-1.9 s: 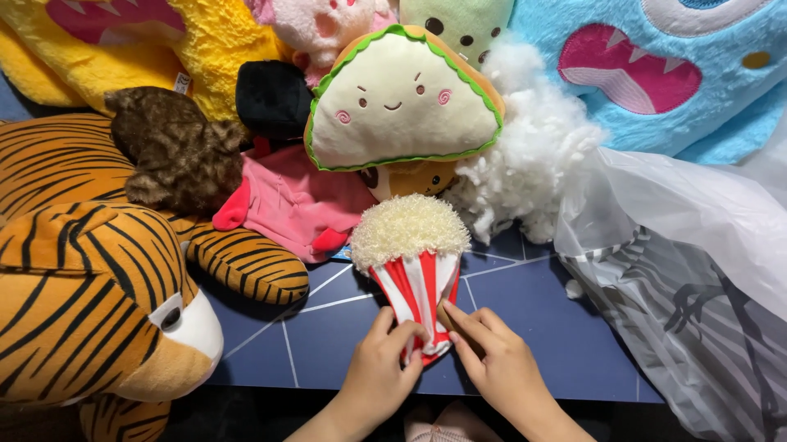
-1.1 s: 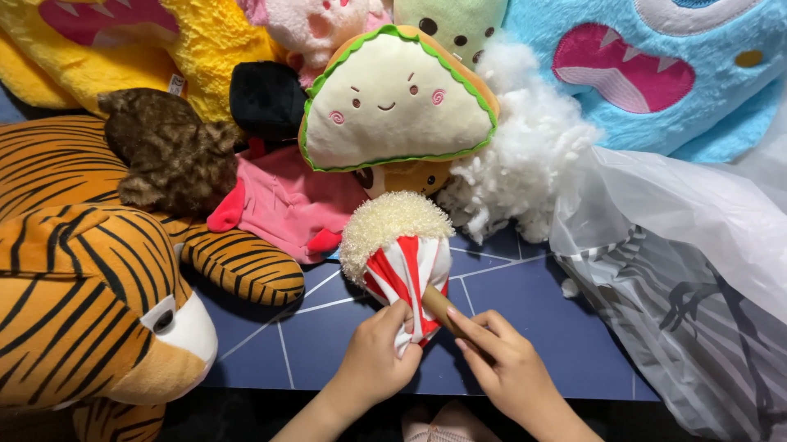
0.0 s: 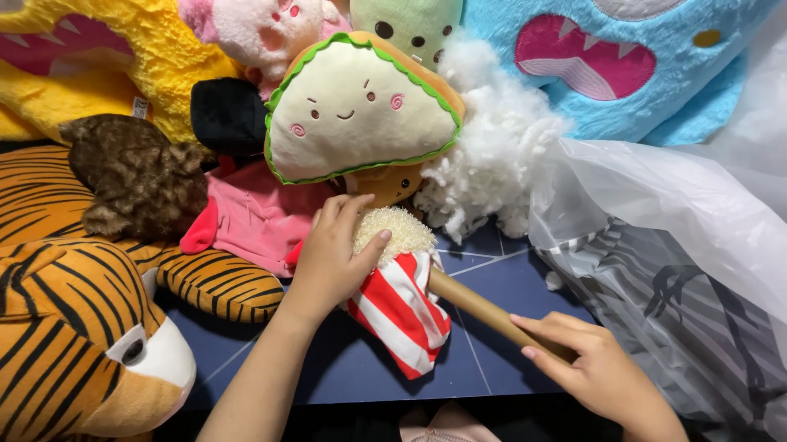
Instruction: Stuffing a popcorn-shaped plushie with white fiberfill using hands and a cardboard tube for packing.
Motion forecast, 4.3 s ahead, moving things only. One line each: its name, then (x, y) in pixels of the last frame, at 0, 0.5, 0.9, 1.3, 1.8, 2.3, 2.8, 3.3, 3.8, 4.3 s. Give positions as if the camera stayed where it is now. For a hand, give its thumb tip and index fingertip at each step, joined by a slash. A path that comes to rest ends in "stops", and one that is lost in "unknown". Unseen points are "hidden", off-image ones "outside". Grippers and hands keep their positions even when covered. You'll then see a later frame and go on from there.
popcorn plushie with red and white stripes: (396, 285) (399, 282) (396, 291) (403, 310) (404, 288) (415, 302) (392, 286) (391, 299) (409, 270) (410, 298)
brown cardboard tube: (498, 318) (453, 301) (484, 306) (471, 313) (497, 294) (481, 305) (485, 299) (468, 325) (484, 303) (472, 318)
left hand: (384, 234)/(371, 197) (394, 262)/(392, 221) (373, 261)/(377, 204) (389, 276)/(389, 254) (382, 276)/(379, 241) (395, 284)/(391, 240) (368, 257)/(360, 222) (387, 267)/(378, 231) (396, 265)/(378, 208) (404, 281)/(403, 244)
right hand: (529, 350)/(512, 318) (455, 314)/(447, 284) (505, 331)/(491, 302) (485, 330)/(460, 302) (518, 324)/(502, 290) (487, 320)/(470, 289) (509, 324)/(503, 299) (482, 342)/(473, 317) (494, 322)/(490, 292) (484, 333)/(464, 299)

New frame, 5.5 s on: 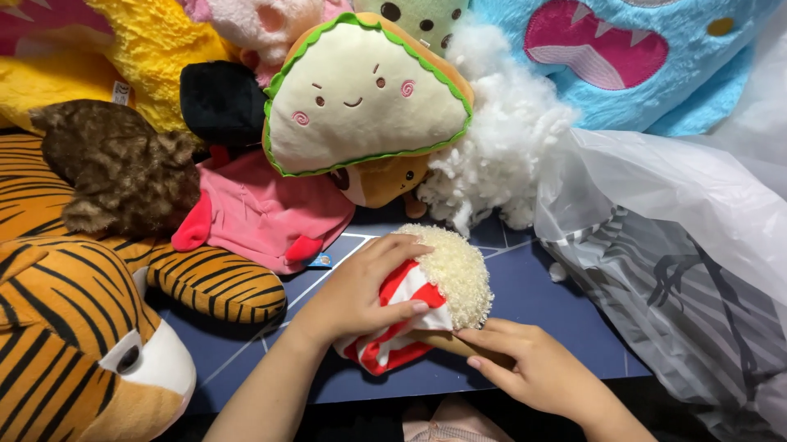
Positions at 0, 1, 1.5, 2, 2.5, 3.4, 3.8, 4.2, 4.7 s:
popcorn plushie with red and white stripes: (421, 292) (410, 270) (404, 264) (408, 267) (399, 268) (401, 266) (381, 259) (394, 250) (406, 260)
brown cardboard tube: (461, 346) (452, 331) (471, 341) (475, 331) (478, 317) (457, 310) (474, 320) (517, 273) (571, 241)
left hand: (425, 305)/(426, 249) (413, 348)/(403, 347) (394, 332)/(382, 322) (417, 350)/(405, 350) (387, 336)/(361, 330) (428, 357)/(412, 366) (383, 320)/(366, 330) (353, 275)/(343, 245) (360, 201)/(369, 206)
right hand: (474, 359)/(453, 334) (460, 347)/(436, 316) (497, 366)/(464, 338) (478, 333)/(461, 304) (495, 332)/(466, 310) (453, 327)/(444, 323) (485, 340)/(452, 306) (526, 290)/(535, 266) (610, 251)/(614, 229)

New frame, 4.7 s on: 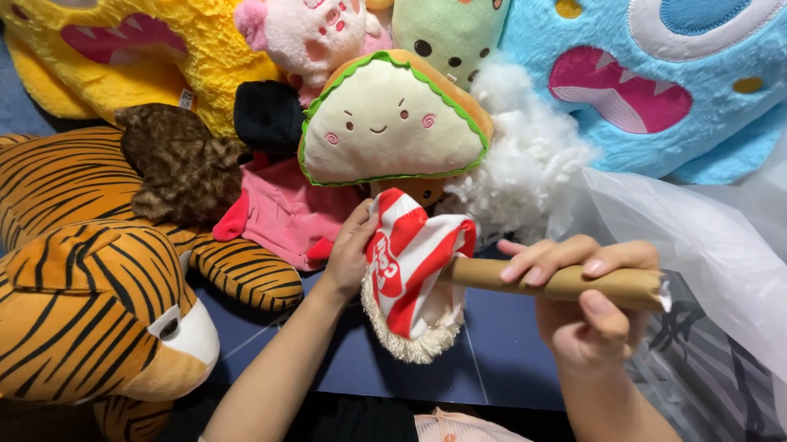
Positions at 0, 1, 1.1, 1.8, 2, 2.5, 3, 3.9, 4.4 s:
popcorn plushie with red and white stripes: (414, 273) (413, 300) (409, 299) (396, 281) (384, 281) (399, 279) (405, 283) (391, 252) (403, 258)
brown cardboard tube: (553, 281) (462, 232) (440, 234) (468, 262) (420, 272) (453, 276) (479, 288) (495, 272) (509, 274)
left hand: (379, 214)/(387, 219) (396, 226)/(414, 238) (390, 226)/(407, 238) (365, 223)/(369, 238) (379, 240)/(380, 232) (368, 233)/(381, 235) (409, 247)/(414, 249) (337, 201)/(360, 221) (360, 212)/(379, 221)
right hand: (586, 295)/(592, 276) (419, 216)/(435, 245) (403, 218)/(419, 244) (428, 259)/(450, 269) (379, 262)/(404, 273) (419, 273)/(437, 285) (435, 280)/(454, 301) (477, 268)/(494, 285) (500, 284)/(519, 298)

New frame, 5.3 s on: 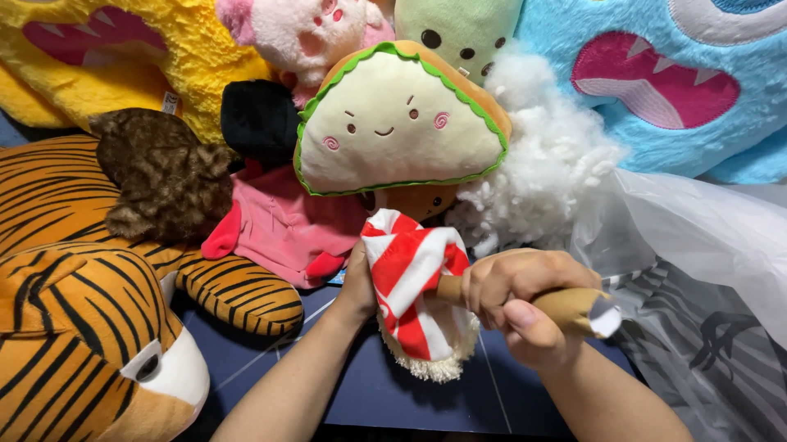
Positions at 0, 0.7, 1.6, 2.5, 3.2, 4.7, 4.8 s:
popcorn plushie with red and white stripes: (418, 291) (412, 295) (384, 268) (395, 267) (426, 289) (429, 309) (420, 318)
brown cardboard tube: (523, 302) (540, 336) (483, 322) (585, 338) (541, 361) (594, 360) (585, 360)
left hand: (386, 235)/(401, 240) (381, 255)/(371, 274) (338, 227)/(333, 248) (320, 213)/(354, 210) (372, 233)/(404, 244) (414, 360)/(420, 303) (408, 393)/(426, 344)
right hand: (509, 308)/(520, 311) (501, 333)/(516, 339) (432, 320)/(459, 327) (622, 358)/(629, 383) (530, 371)/(546, 375) (602, 398)/(609, 397) (585, 408)/(594, 398)

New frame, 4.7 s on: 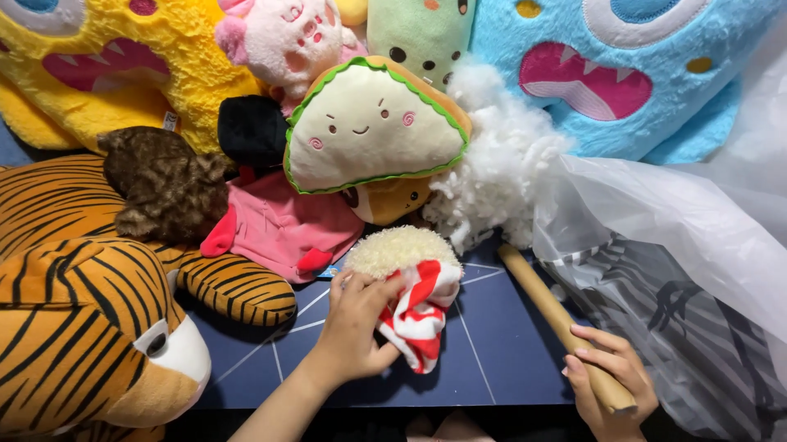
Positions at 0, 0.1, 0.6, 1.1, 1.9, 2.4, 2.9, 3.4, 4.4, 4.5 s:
popcorn plushie with red and white stripes: (412, 289) (404, 298) (415, 303) (408, 305) (404, 282) (402, 283) (402, 285) (400, 279) (398, 263) (402, 265)
brown cardboard tube: (561, 324) (553, 326) (526, 303) (519, 307) stops
clump of white fiberfill: hidden hidden hidden hidden hidden (520, 80) (469, 91) outside (426, 230) (431, 232)
left hand: (401, 337)/(403, 282) (396, 366)/(410, 321) (386, 273)/(389, 253) (397, 287)/(414, 236) (364, 243)/(384, 214) (368, 244)/(384, 216) (368, 247)/(384, 216) (376, 255)/(371, 214) (392, 265)/(374, 208) (395, 273)/(379, 218)
right hand: (570, 356)/(576, 355) (556, 368)/(563, 358) (525, 383)/(515, 361) (530, 378)/(528, 358) (519, 222)/(523, 200) (513, 101)/(512, 74) (475, 106)/(473, 76) (608, 6)/outside (419, 265)/(416, 258) (425, 267)/(422, 266)

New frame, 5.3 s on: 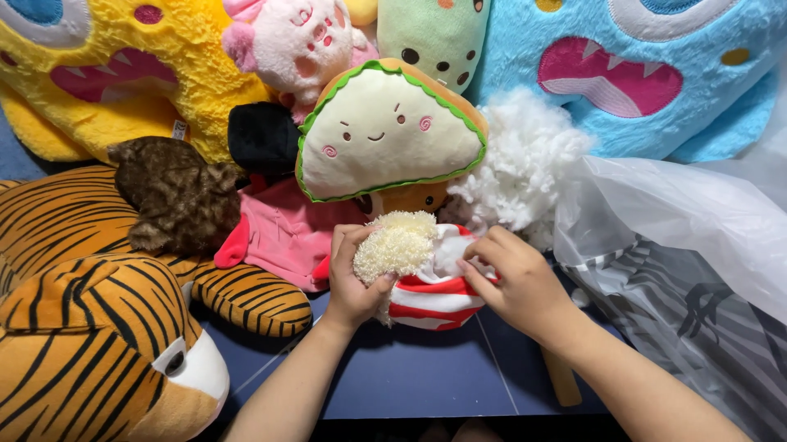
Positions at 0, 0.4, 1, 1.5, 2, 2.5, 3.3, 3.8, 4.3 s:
popcorn plushie with red and white stripes: (419, 271) (417, 276) (421, 277) (433, 273) (436, 278) (435, 279) (427, 276) (412, 282) (421, 285)
clump of white fiberfill: hidden hidden hidden hidden (500, 119) (540, 59) (478, 220) (442, 288) (448, 275)
left hand: (395, 278)/(375, 229) (406, 288)/(390, 241) (408, 279)/(385, 245) (399, 278)/(384, 225) (393, 286)/(386, 231) (396, 281)/(391, 235) (393, 280)/(383, 226) (388, 282)/(375, 242) (390, 283)/(382, 251)
right hand: (463, 263)/(460, 252) (427, 332)/(445, 313) (441, 341)/(452, 314) (504, 299)/(498, 286) (504, 162)/(510, 105) (537, 62)/(548, 42) (483, 232)/(500, 221) (446, 298)/(440, 302) (459, 296)/(459, 276)

